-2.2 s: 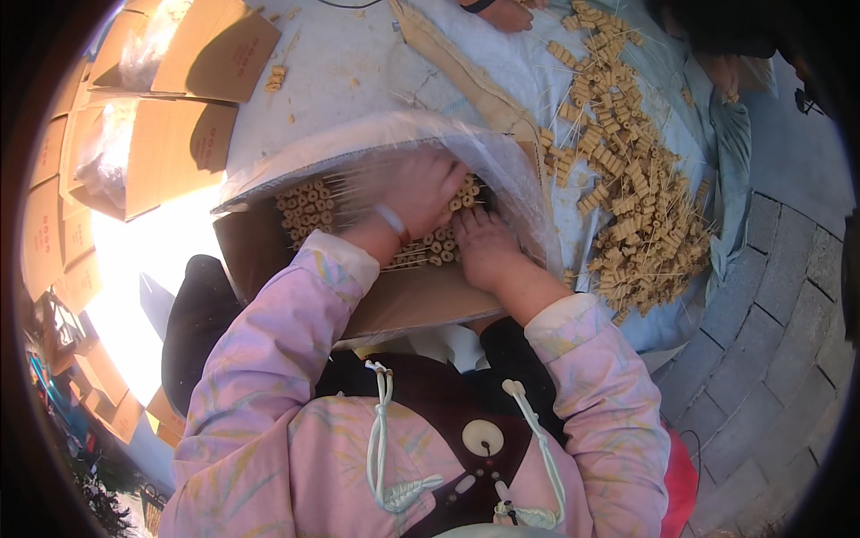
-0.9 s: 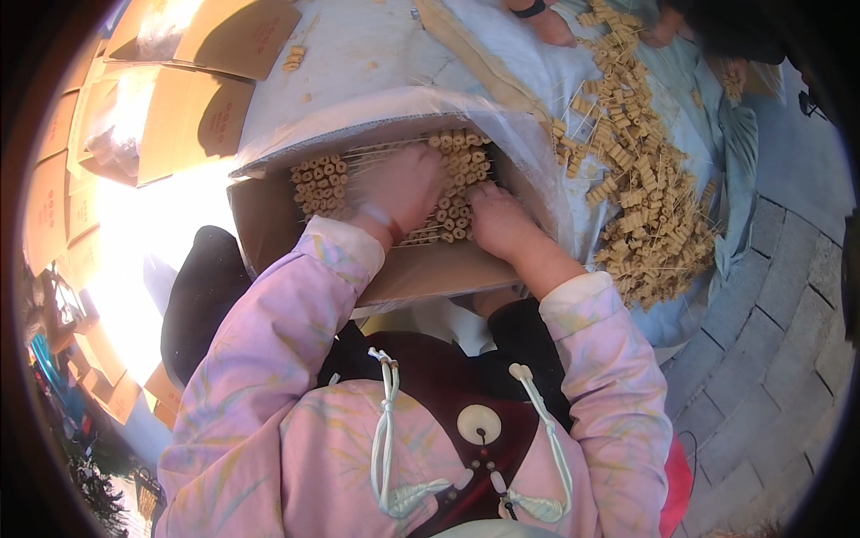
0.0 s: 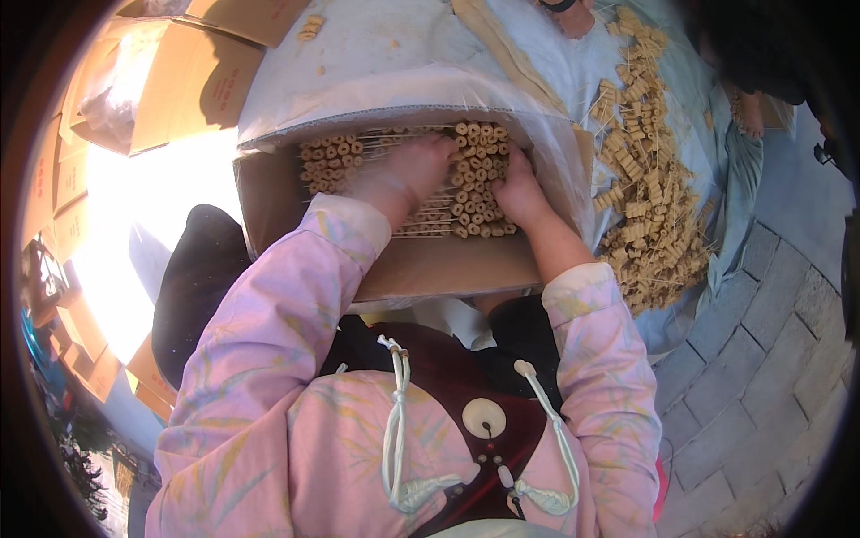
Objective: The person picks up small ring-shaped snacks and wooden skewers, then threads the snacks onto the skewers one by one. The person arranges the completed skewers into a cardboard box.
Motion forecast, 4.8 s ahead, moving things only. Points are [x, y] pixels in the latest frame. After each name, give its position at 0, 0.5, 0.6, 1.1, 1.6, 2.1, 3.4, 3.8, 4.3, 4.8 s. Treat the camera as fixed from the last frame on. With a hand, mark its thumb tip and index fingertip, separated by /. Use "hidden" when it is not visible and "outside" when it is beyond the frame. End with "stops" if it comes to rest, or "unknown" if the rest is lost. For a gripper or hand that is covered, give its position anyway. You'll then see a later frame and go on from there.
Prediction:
left hand: [447, 156]/[450, 153] [456, 159]/[458, 150] [457, 151]/[465, 135] [450, 164]/[452, 138] [459, 156]/[458, 134] [461, 145]/[456, 133] [457, 150]/[449, 129] [457, 141]/[450, 131] [458, 152]/[453, 140] [463, 228]/[456, 212]
right hand: [494, 180]/[513, 139] [494, 173]/[520, 143] [502, 163]/[522, 140] [492, 161]/[502, 134] [491, 172]/[507, 135] [489, 168]/[507, 139] [488, 178]/[508, 136] [490, 175]/[507, 132] [508, 181]/[513, 148] [508, 235]/[505, 225]

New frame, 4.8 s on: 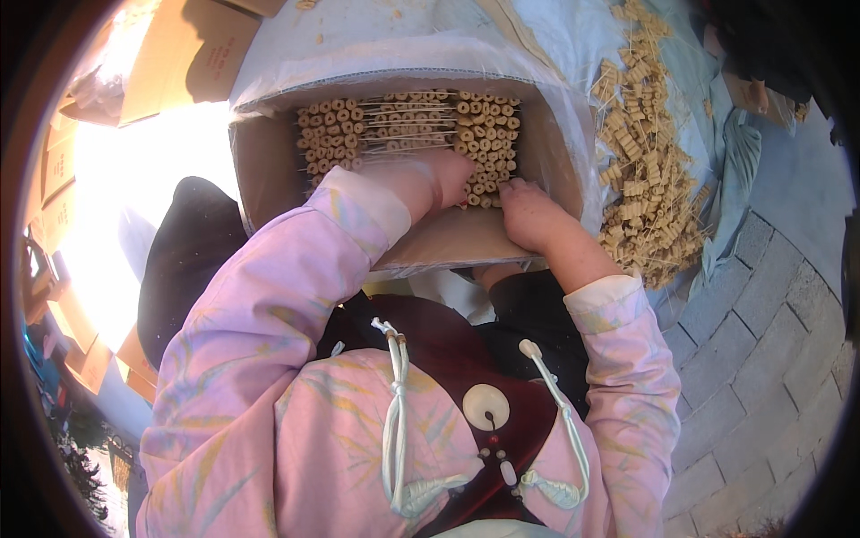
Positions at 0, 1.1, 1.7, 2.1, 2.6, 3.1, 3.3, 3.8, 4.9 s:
plastic-lined cardboard box: [410, 165] [410, 165] [410, 165] [410, 165] [410, 165] [409, 159] [406, 153] [413, 168] [410, 142]
neat row of ring snack skewers: [485, 148] [485, 144] [485, 143] [484, 146] [480, 146] [488, 165] stops
left hand: [463, 198]/[456, 183] [485, 191]/[499, 180] [479, 197]/[484, 189] [463, 168]/[475, 148] [449, 164]/[470, 134] [386, 247]/[383, 227] [380, 230]/[373, 221] [367, 230]/[369, 215] [353, 229]/[348, 220]
right hand: [509, 207]/[505, 196] [522, 219]/[520, 219] [510, 190]/[510, 189] [509, 172]/[506, 152] [505, 164]/[503, 134] [456, 238]/[465, 225] [494, 221]/[494, 211] [442, 266]/[449, 231] [623, 242]/[618, 230]

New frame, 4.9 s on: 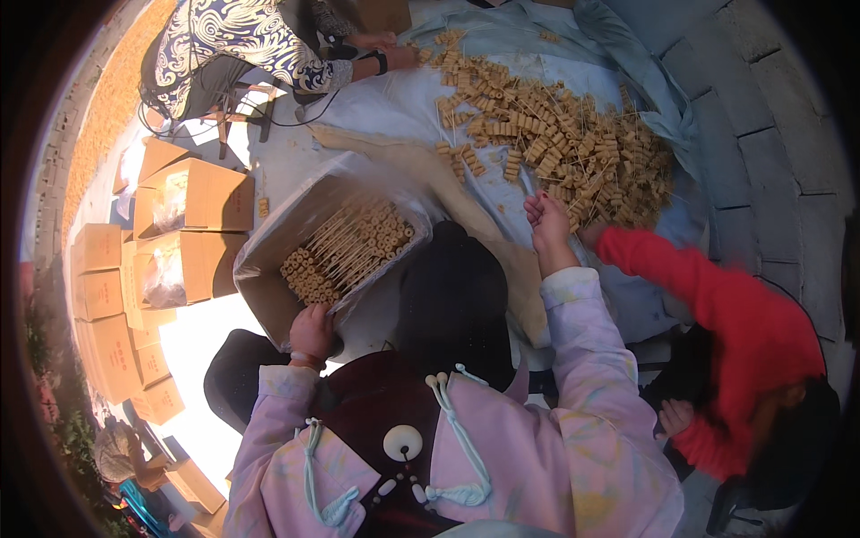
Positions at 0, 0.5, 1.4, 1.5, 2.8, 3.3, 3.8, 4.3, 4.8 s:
plastic-lined cardboard box: [332, 249] [335, 250] [332, 246] [331, 246] [330, 250] [331, 249] [330, 245] [308, 276] [308, 276]
small bunch of ring snack skewers: hidden hidden hidden hidden [568, 158] [565, 176] [616, 138] [491, 174] [412, 200]
left hand: [332, 315]/[327, 311] [320, 324]/[321, 316] [320, 318]/[317, 313] [321, 318]/[318, 313] [319, 326]/[316, 319] [319, 320]/[316, 316] [336, 311]/[324, 293] [427, 263]/[458, 252] [371, 249]/[383, 240]
right hand: [540, 192]/[532, 188] [551, 180]/[544, 177] [563, 208]/[561, 212] [556, 206]/[554, 211] [565, 166]/[564, 181] [557, 195]/[559, 200] [602, 161]/[593, 164] [485, 211]/[467, 215] [416, 263]/[402, 263]

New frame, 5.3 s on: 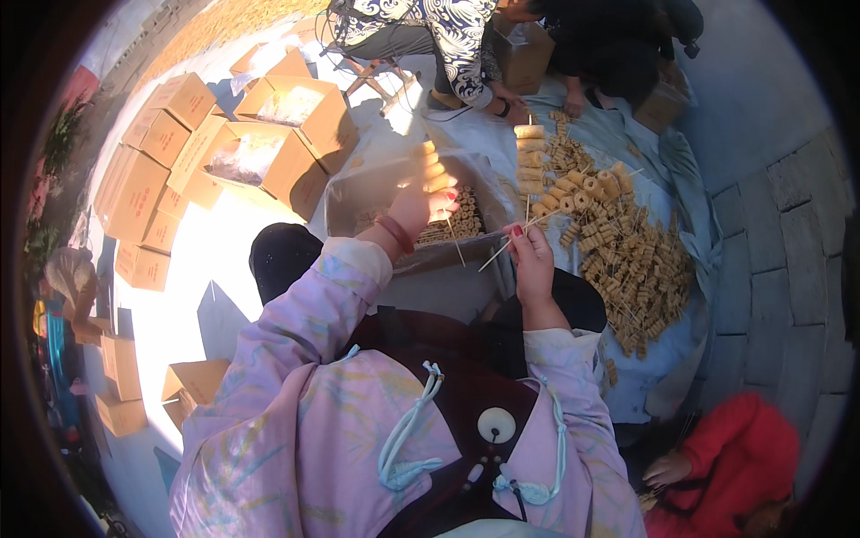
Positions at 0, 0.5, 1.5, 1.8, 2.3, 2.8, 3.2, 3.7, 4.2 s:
small bunch of ring snack skewers: [517, 186] [466, 177] [454, 175] [452, 176] [443, 174] [461, 185] [464, 183] [468, 192] [468, 190]
left hand: [449, 196]/[451, 180] [457, 199]/[461, 175] [458, 188]/[455, 167] [449, 186]/[446, 169] [445, 193]/[440, 178] [463, 209]/[453, 187] [459, 206]/[447, 184] [470, 217]/[458, 185] [474, 215]/[465, 188]
right hand: [516, 229]/[505, 231] [476, 245]/[466, 251] [467, 250]/[460, 244] [470, 246]/[460, 243] [496, 226]/[485, 224] [469, 234]/[471, 232] [481, 234]/[478, 227] [470, 241]/[472, 238] [465, 240]/[469, 242]

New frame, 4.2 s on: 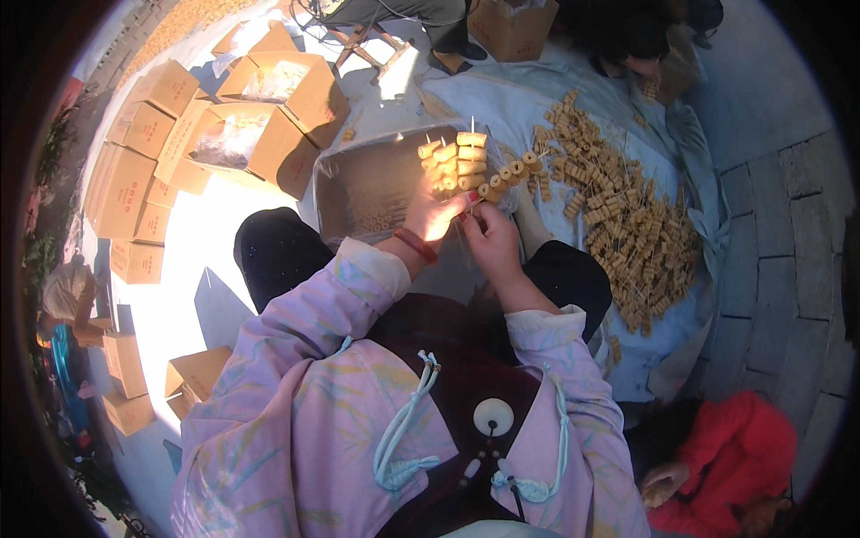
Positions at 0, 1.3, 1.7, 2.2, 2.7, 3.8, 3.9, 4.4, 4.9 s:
small bunch of ring snack skewers: [468, 164] [471, 162] [464, 161] [464, 165] [461, 158] [452, 162] [458, 162] [455, 166] [446, 177]
left hand: [475, 192]/[464, 162] [470, 194]/[470, 162] [458, 188]/[457, 157] [456, 188]/[452, 156] [461, 177]/[451, 152] [454, 178]/[452, 161] [452, 176]/[456, 163] [438, 166]/[457, 161] [435, 183]/[451, 166]
right hand: [464, 218]/[470, 220] [481, 210]/[480, 213] [478, 216]/[481, 214] [479, 214]/[482, 212] [478, 213]/[483, 206] [466, 217]/[471, 218] [469, 216]/[473, 217] [466, 217]/[464, 217] [461, 224]/[458, 226]

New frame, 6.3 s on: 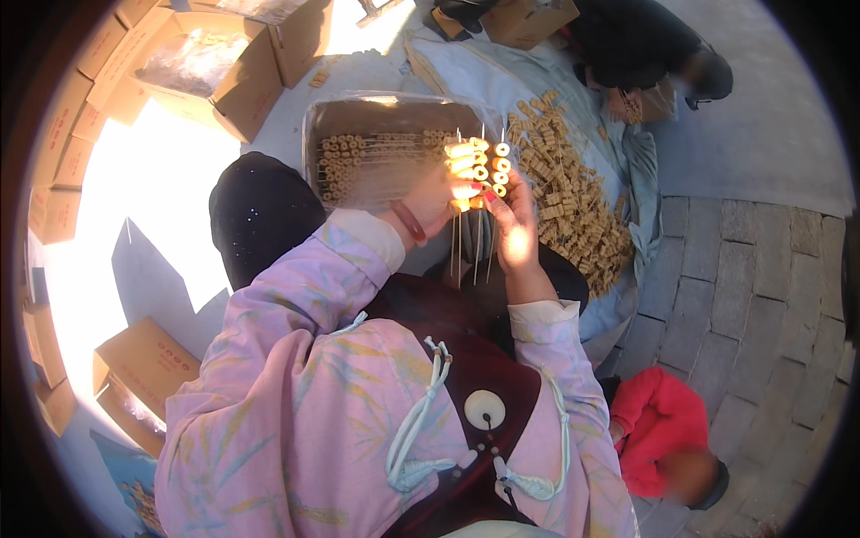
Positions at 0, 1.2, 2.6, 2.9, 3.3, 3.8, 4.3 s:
small bunch of ring snack skewers: [476, 171] [478, 165] [466, 165] [467, 158] [456, 154] [458, 156] [448, 146]
left hand: [479, 182]/[486, 157] [466, 168]/[475, 158] [459, 166]/[459, 152] [465, 153]/[465, 136] [450, 146]/[466, 137] [436, 148]/[462, 147] [421, 132]/[449, 130]
right hand: [492, 194]/[498, 164] [484, 182]/[497, 160] [480, 178]/[484, 165] [466, 169]/[485, 150] [463, 183]/[492, 147] [441, 187]/[471, 143] [446, 171]/[483, 135]

